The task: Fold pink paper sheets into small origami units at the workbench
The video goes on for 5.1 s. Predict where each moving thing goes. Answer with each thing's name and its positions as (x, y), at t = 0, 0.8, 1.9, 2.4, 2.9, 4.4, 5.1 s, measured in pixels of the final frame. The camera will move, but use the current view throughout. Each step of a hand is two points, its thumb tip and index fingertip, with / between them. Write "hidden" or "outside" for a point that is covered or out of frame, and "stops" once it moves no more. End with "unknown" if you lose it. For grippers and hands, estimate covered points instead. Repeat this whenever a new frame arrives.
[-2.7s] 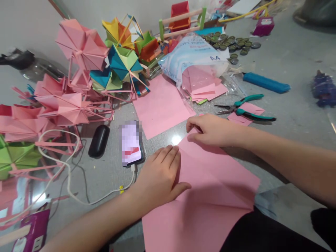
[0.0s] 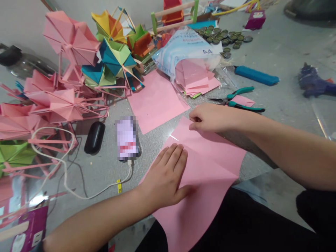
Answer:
large pink paper sheet: (189, 181) (179, 182) (169, 179) stops
narrow pink paper strip: hidden (200, 139) (194, 133) (193, 134) (197, 135) (192, 132) (193, 131)
left hand: (196, 190)/(187, 153) (199, 197)/(187, 160) (195, 190)/(186, 154) (196, 190)/(187, 153) (196, 190)/(189, 152) (195, 189)/(205, 166) (208, 197)/(208, 161)
right hand: (189, 128)/(199, 127) (187, 130)/(189, 131) (188, 124)/(195, 125) (192, 128)/(199, 126) (197, 129)/(203, 127) (204, 133)/(214, 132) (209, 137)/(221, 134)

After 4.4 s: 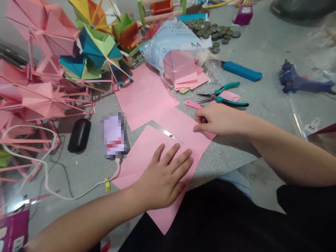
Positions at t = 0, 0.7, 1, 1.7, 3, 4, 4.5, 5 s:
large pink paper sheet: (156, 175) (157, 175) (157, 175) (157, 175) (158, 174) (128, 181) (162, 109) (146, 94)
narrow pink paper strip: (182, 127) (182, 127) (184, 126) (192, 116) hidden hidden hidden hidden
left hand: (184, 183)/(193, 161) (195, 190)/(196, 156) (196, 190)/(198, 157) (195, 191)/(200, 158) (176, 232)/(173, 185) (115, 195)/(121, 182) (114, 152)/(122, 130) (113, 125)/(114, 123)
right hand: (193, 129)/(202, 127) (197, 133)/(208, 129) (198, 132)/(208, 129) (206, 112)/(214, 118) unknown

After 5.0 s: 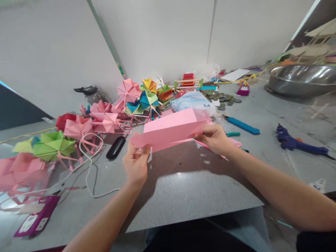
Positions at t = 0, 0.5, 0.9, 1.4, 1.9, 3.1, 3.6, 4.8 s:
large pink paper sheet: (172, 130) (174, 137) (174, 139) (172, 147) (171, 144) (174, 196) stops
left hand: (150, 144)/(149, 143) (158, 149)/(157, 152) (156, 151)/(158, 146) (154, 153)/(155, 153) (154, 151)/(147, 148) (178, 172)/(178, 173) (179, 173)/(180, 172) (179, 174)/(181, 170)
right hand: (190, 137)/(189, 139) (189, 135)/(192, 135) (190, 134)/(194, 135) (188, 144)/(191, 142) (189, 135)/(191, 127) (179, 159)/(187, 163) (176, 158)/(186, 163) (177, 155)/(185, 161)

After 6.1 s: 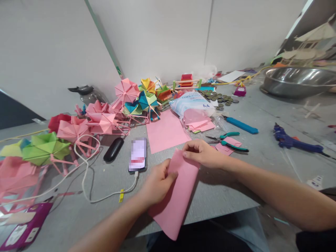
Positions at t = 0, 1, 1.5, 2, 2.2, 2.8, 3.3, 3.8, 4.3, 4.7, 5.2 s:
large pink paper sheet: (175, 196) (173, 186) (171, 181) (173, 179) (173, 180) (172, 178) (173, 179) (170, 172) (173, 174) (172, 171) (203, 208)
right hand: (180, 156)/(185, 158) (183, 154)/(193, 158) (180, 147)/(192, 152) (179, 146)/(191, 155) (180, 146)/(192, 156) (177, 150)/(186, 161) (174, 160)/(175, 162) (177, 160)/(183, 165) (179, 150)/(190, 158) (184, 141)/(186, 149) (179, 171)/(194, 173)

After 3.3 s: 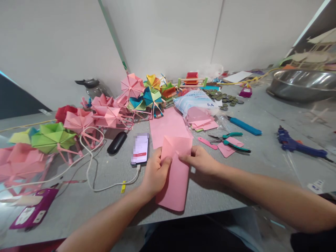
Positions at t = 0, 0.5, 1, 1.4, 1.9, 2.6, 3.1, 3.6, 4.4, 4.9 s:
large pink paper sheet: (174, 174) (171, 167) (174, 169) (174, 166) (203, 203) (182, 171) (173, 146) (172, 146) (171, 144) (170, 142)
left hand: (172, 155)/(173, 152) (168, 152)/(169, 149) (175, 159)/(171, 148) (175, 157)/(169, 150) (175, 158)/(172, 151) (162, 144)/(159, 149) (177, 154)/(170, 149) (173, 152)/(169, 152) (174, 154)/(168, 151) (167, 150)/(164, 148)
right hand: (176, 155)/(177, 158) (179, 156)/(185, 161) (181, 146)/(192, 155) (187, 138)/(189, 146) (181, 167)/(195, 169) (185, 158)/(192, 163) (183, 143)/(191, 152) (181, 145)/(189, 154) (180, 147)/(186, 154) (179, 149)/(188, 158)

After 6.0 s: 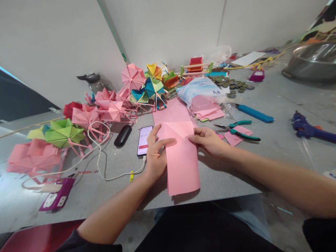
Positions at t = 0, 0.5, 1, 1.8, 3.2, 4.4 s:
large pink paper sheet: (180, 157) (181, 160) (184, 168) (183, 172) (178, 164) (180, 144)
left hand: (172, 144)/(172, 141) (180, 145)/(177, 141) (183, 151)/(181, 148) (180, 146)/(178, 155) (166, 138)/(162, 153) (173, 143)/(166, 136)
right hand: (185, 138)/(189, 140) (183, 145)/(186, 145) (181, 148)/(184, 149) (182, 149)/(186, 152) (181, 145)/(190, 154) (187, 136)/(192, 142)

